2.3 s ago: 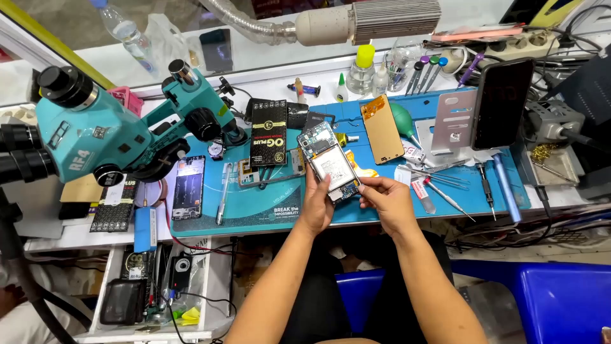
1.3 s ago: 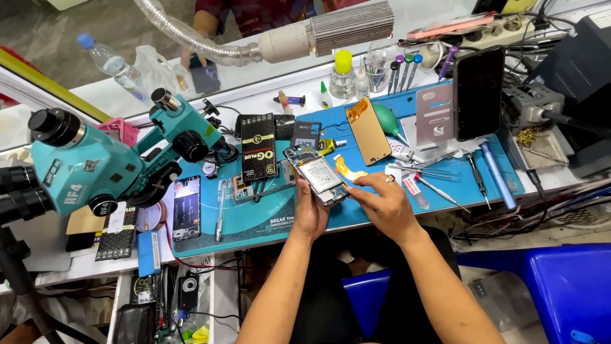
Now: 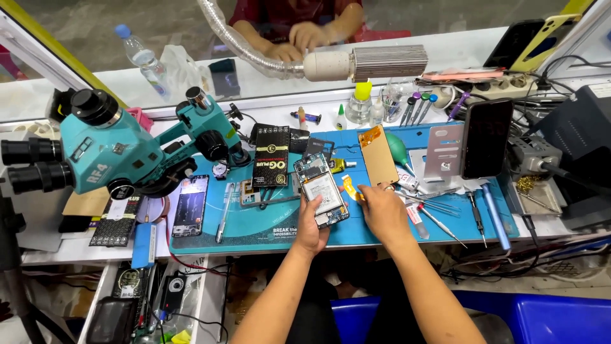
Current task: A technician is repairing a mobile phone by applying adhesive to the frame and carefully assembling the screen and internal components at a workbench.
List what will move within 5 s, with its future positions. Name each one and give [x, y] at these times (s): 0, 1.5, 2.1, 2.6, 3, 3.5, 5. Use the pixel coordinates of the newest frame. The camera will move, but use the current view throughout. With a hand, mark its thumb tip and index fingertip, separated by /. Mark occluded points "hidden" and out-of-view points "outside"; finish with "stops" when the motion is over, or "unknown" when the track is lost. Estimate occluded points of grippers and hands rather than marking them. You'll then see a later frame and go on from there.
opened phone chassis: [322, 190] [328, 192] [335, 195] [345, 199] [345, 200] stops
orange flex cable: [351, 189] [340, 191] [337, 205] [343, 209] stops
left hand: [322, 197]/[314, 177] [328, 197]/[326, 177] [341, 203]/[337, 184] [347, 208]/[348, 192] stops
right hand: [363, 200]/[359, 189] [351, 202]/[358, 200] [347, 200]/[350, 201] [350, 191]/[362, 170] [347, 191]/[356, 172] [347, 189]/[350, 178] [344, 190]/[351, 182]

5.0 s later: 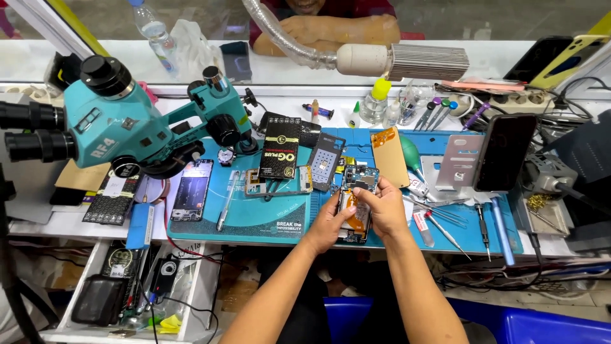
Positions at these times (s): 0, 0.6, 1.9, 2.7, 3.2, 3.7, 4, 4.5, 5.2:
opened phone chassis: [357, 204] [355, 203] [345, 194] [337, 188] [340, 188] [340, 188] [344, 194] [339, 192] [337, 192]
orange flex cable: [350, 212] [350, 213] [343, 200] [338, 191] [342, 190] [340, 190] [346, 197] [342, 194] [341, 192]
left hand: [354, 208]/[359, 194] [353, 205]/[360, 190] [346, 199]/[348, 181] [324, 189]/[332, 170] [331, 189]/[326, 167] [327, 189]/[323, 168] [331, 194]/[328, 171] [329, 191]/[324, 170] [334, 192]/[321, 169]
right hand: [354, 190]/[361, 182] [350, 188]/[358, 177] [381, 183]/[384, 160] [454, 227]/[530, 242] [440, 231]/[480, 223] [418, 226]/[439, 210] [368, 226]/[370, 209] [362, 221]/[361, 211] [363, 219]/[360, 211]

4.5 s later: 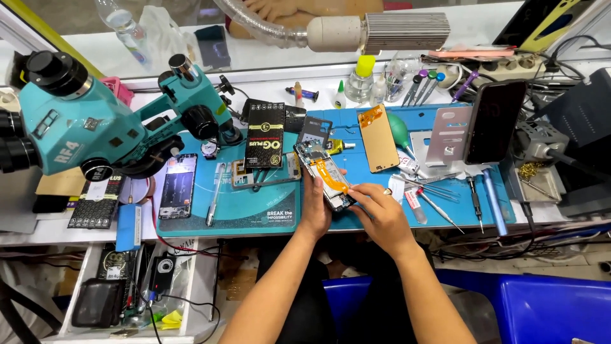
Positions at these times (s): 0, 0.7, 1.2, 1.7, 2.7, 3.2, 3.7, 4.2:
left hand: [315, 176]/[310, 154] [320, 176]/[306, 153] [317, 175]/[308, 154] [313, 174]/[313, 154] [322, 177]/[306, 155] [324, 177]/[304, 153] [325, 179]/[309, 154] [330, 180]/[320, 153]

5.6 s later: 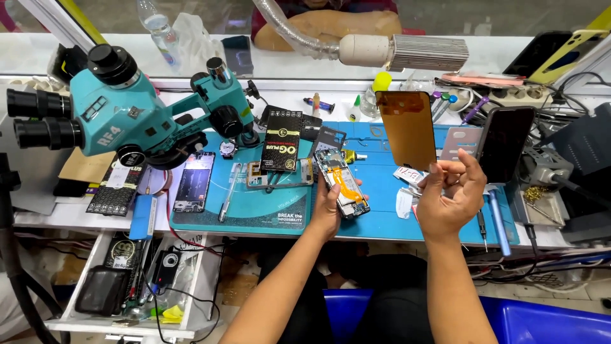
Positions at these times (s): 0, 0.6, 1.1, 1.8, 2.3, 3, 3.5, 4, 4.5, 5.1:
copper-backed phone screen: [408, 132] [411, 141] [407, 141] [390, 159] [381, 163] stops
left hand: [336, 181]/[328, 161] [334, 180]/[327, 158] [335, 179]/[324, 157] [337, 181]/[333, 162] [336, 184]/[340, 168] [337, 188]/[345, 175] [335, 185]/[338, 171] [345, 192]/[345, 172] [343, 197]/[345, 176] [348, 197]/[352, 176]
right hand: [439, 167]/[462, 153] [409, 180]/[390, 157] [409, 173]/[391, 151] [406, 175]/[413, 164] [362, 215]/[359, 207] [361, 219]/[358, 215] [365, 216]/[349, 209] [350, 206]/[351, 174] [346, 202]/[343, 175] [340, 200]/[336, 175]

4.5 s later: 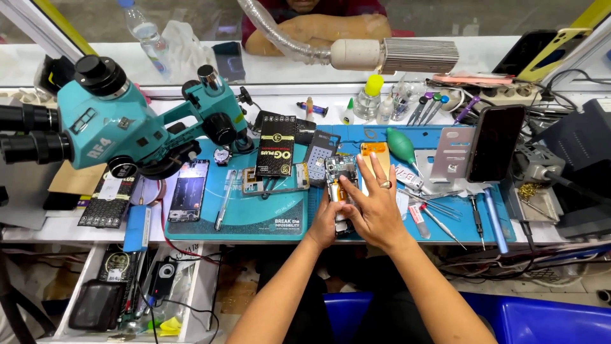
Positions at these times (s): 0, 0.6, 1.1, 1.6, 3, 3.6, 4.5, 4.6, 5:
opened phone chassis: [343, 193] [341, 191] [344, 192] [346, 192] [333, 184] [334, 186] [353, 196] stops
orange flex cable: [339, 195] hidden hidden hidden [332, 193] [333, 195] [353, 210] stops
left hand: [338, 201]/[340, 180] [344, 201]/[347, 180] [349, 204]/[351, 181] [350, 202]/[353, 182] [305, 186]/[345, 180] [313, 184]/[346, 181] [350, 201]/[359, 191] stops
right hand: [342, 206]/[337, 179] [335, 204]/[331, 179] [342, 211]/[337, 185] [346, 208]/[339, 184] [333, 215]/[353, 194] [333, 215]/[353, 194] [351, 189]/[354, 187] stops

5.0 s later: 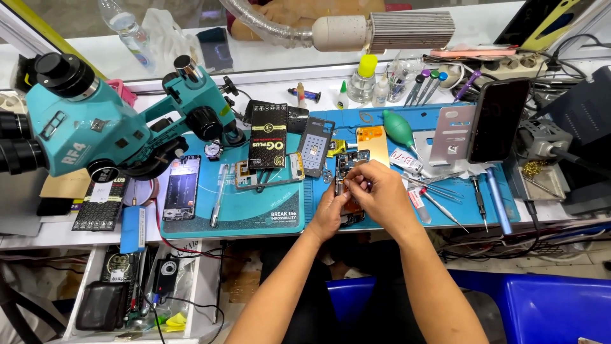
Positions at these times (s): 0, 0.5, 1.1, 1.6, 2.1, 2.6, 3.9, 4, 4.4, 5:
opened phone chassis: [352, 187] [354, 188] [353, 189] [356, 189] [356, 189] [355, 188] [353, 188] [352, 188] [353, 188] [277, 228]
orange flex cable: [351, 203] [352, 203] hidden hidden hidden hidden [352, 202] [351, 203] [352, 203] [279, 236]
left hand: [349, 191]/[359, 180] [348, 191]/[359, 182] [353, 190]/[362, 184] [357, 194]/[366, 188] [358, 194]/[365, 188] [355, 192]/[363, 187] [346, 190]/[356, 183] [343, 191]/[353, 183] [348, 192]/[356, 183] [270, 230]/[277, 216]
right hand: [349, 182]/[349, 178] [350, 181]/[349, 180] [349, 181]/[351, 182] [353, 181]/[360, 189] [355, 184]/[360, 189] [354, 182]/[360, 191] [344, 184]/[372, 154] [344, 186]/[368, 152] [343, 180]/[360, 152] [305, 192]/[304, 160]

